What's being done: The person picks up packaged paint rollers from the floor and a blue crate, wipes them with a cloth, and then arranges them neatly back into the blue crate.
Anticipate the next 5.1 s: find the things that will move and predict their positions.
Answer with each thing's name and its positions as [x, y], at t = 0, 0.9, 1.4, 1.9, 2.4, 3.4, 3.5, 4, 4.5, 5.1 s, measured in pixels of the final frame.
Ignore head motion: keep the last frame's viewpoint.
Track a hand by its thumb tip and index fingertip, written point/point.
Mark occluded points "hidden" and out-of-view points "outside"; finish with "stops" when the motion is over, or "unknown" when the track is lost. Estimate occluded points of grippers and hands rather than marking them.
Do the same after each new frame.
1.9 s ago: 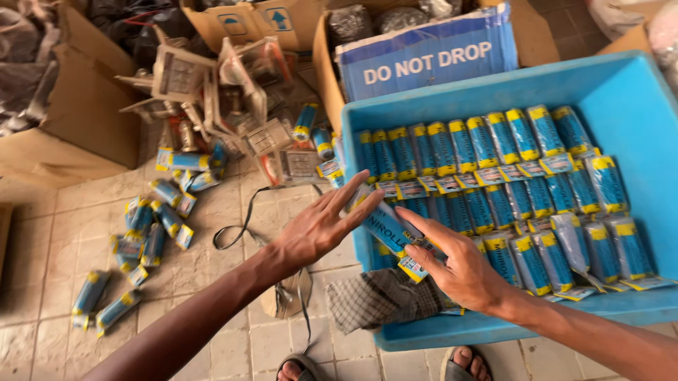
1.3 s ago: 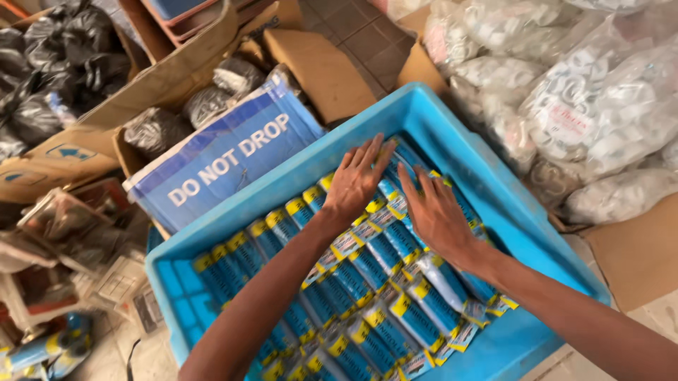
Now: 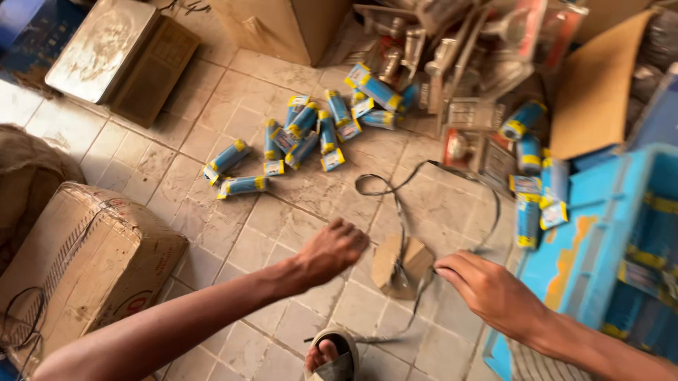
left hand: [357, 245]/[359, 247] [351, 148]/[349, 138] [407, 243]/[419, 209] [456, 231]/[468, 209] [487, 291]/[487, 283] [472, 301]/[479, 297] [481, 298]/[491, 283] [492, 292]/[512, 280] [504, 294]/[516, 273] [473, 268]/[498, 240]
right hand: [442, 276]/[435, 269] [344, 182]/[356, 180] [458, 234]/[448, 221] [511, 376]/[504, 341] [541, 326]/[512, 283] [541, 353]/[507, 306] [541, 338]/[522, 307] [577, 324]/[555, 293] [603, 324]/[602, 287] [608, 338]/[583, 301]

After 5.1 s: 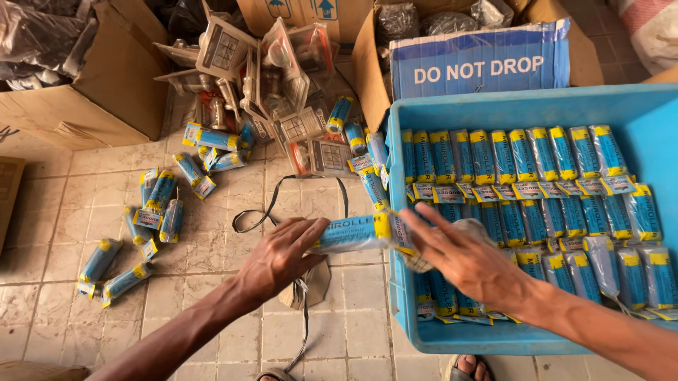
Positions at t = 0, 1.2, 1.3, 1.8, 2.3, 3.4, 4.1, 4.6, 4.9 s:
left hand: [326, 251]/[327, 220] [345, 246]/[348, 247] [340, 260]/[350, 252] [349, 250]/[357, 243] [347, 250]/[352, 235] [336, 244]/[349, 222] [425, 213]/[426, 174] [586, 188]/[602, 156] [607, 167]/[614, 135]
right hand: [437, 252]/[406, 235] [392, 261]/[342, 244] [389, 265]/[347, 252] [394, 257]/[364, 246] [429, 241]/[391, 227] [389, 278]/[378, 253] [427, 249]/[442, 181] [579, 232]/[612, 176] [608, 193]/[627, 156]

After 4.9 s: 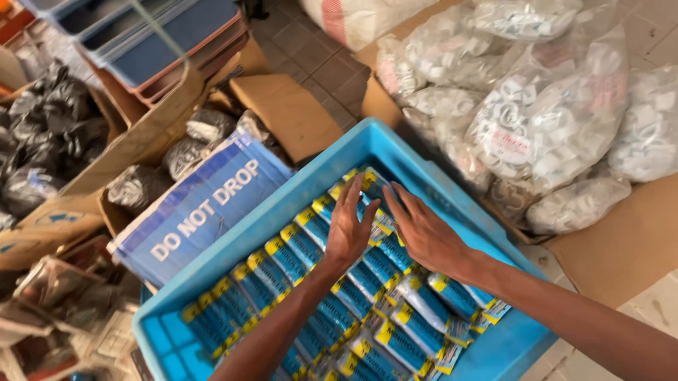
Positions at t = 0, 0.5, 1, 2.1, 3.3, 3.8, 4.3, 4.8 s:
left hand: [377, 199]/[363, 170] [380, 198]/[375, 172] [379, 204]/[369, 173] outside outside outside outside outside
right hand: [394, 220]/[380, 187] [388, 212]/[375, 184] [382, 218]/[376, 189] outside outside outside outside outside

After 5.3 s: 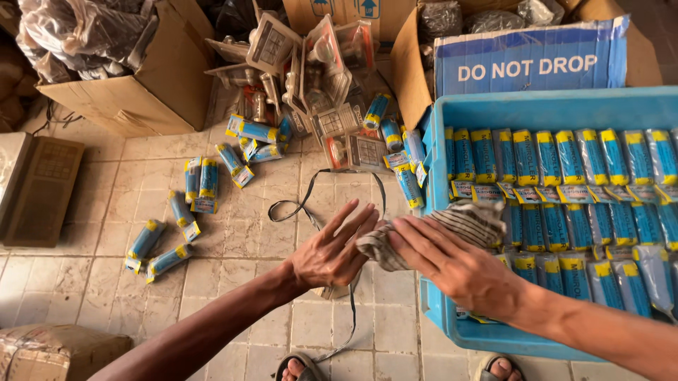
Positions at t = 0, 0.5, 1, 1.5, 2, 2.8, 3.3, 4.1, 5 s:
left hand: [365, 249]/[380, 230] [371, 242]/[382, 232] [357, 231]/[366, 224] [340, 220]/[352, 205] [354, 224]/[349, 197] [369, 246]/[386, 225] [387, 244]/[382, 232] [363, 240]/[372, 221] [364, 241]/[371, 224]
right hand: [435, 259]/[392, 236] [458, 257]/[412, 242] [468, 247]/[425, 233] [457, 244]/[426, 231] [449, 254]/[413, 238] [439, 262]/[415, 252] [414, 260]/[384, 230] [471, 232]/[439, 215] [460, 235]/[431, 218]

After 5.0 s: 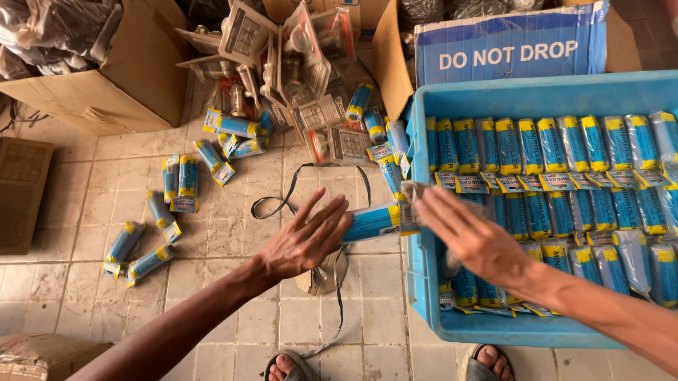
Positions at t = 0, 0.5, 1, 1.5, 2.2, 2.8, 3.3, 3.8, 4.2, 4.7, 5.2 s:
left hand: [346, 237]/[352, 218] [345, 239]/[350, 220] [312, 239]/[312, 213] [349, 247]/[352, 219] [463, 178]/[464, 150] [422, 220]/[427, 195] [420, 223]/[420, 208] [413, 205]/[425, 201] [411, 203]/[435, 148] [407, 207]/[434, 145] [343, 210]/[358, 154]
right hand: [442, 225]/[412, 209] [450, 228]/[418, 212] [480, 223]/[453, 205] [429, 280]/[402, 261] [454, 204]/[466, 177] [431, 233]/[426, 201] [429, 253]/[417, 228] [429, 248]/[410, 229] [423, 248]/[408, 221] [422, 240]/[409, 214] [431, 239]/[424, 209]

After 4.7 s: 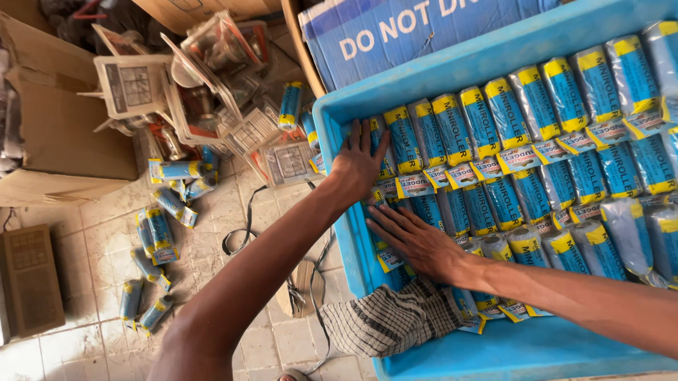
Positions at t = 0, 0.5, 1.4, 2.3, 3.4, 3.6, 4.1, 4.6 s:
left hand: [374, 204]/[386, 131] [286, 247]/[272, 196] [187, 319]/[165, 307] [191, 305]/[184, 290] [263, 321]/[274, 302] [252, 289]/[260, 270] [303, 275]/[291, 255] [260, 263]/[255, 251]
right hand: [386, 248]/[366, 224] [364, 275]/[349, 247] [215, 301]/[195, 288] [231, 287]/[209, 269] [299, 309]/[276, 265] [304, 297]/[276, 270] [327, 296]/[300, 290] [380, 306]/[357, 294]

